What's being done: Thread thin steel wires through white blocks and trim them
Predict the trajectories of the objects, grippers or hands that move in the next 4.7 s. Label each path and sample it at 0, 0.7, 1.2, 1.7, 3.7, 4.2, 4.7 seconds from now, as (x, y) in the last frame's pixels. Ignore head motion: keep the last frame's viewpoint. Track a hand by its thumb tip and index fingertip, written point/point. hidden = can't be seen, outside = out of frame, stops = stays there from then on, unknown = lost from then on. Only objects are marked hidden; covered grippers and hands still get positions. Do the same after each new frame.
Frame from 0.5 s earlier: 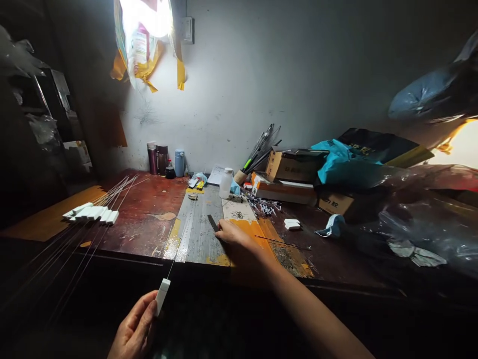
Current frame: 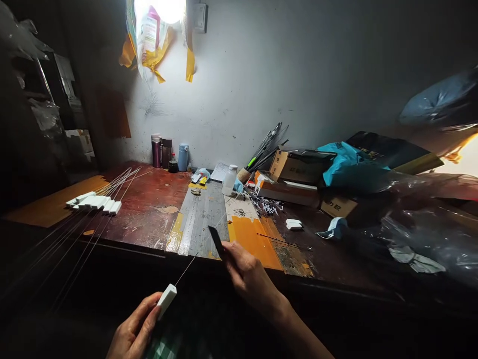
white block threaded on a steel wire: (167, 300) (177, 306) (180, 307) (182, 308) (168, 283) (180, 292) (192, 302)
flat dark metal blade: (217, 241) (201, 260) (210, 256) (202, 271) (225, 228) (224, 224) (224, 224)
left hand: (159, 307)/(165, 294) (169, 310)/(178, 299) unknown
right hand: (226, 257)/(216, 249) (217, 275)/(208, 267) (222, 270)/(217, 268) (217, 286)/(210, 285) (233, 238)/(229, 235) (275, 227)/(268, 225) (293, 245)/(286, 243)

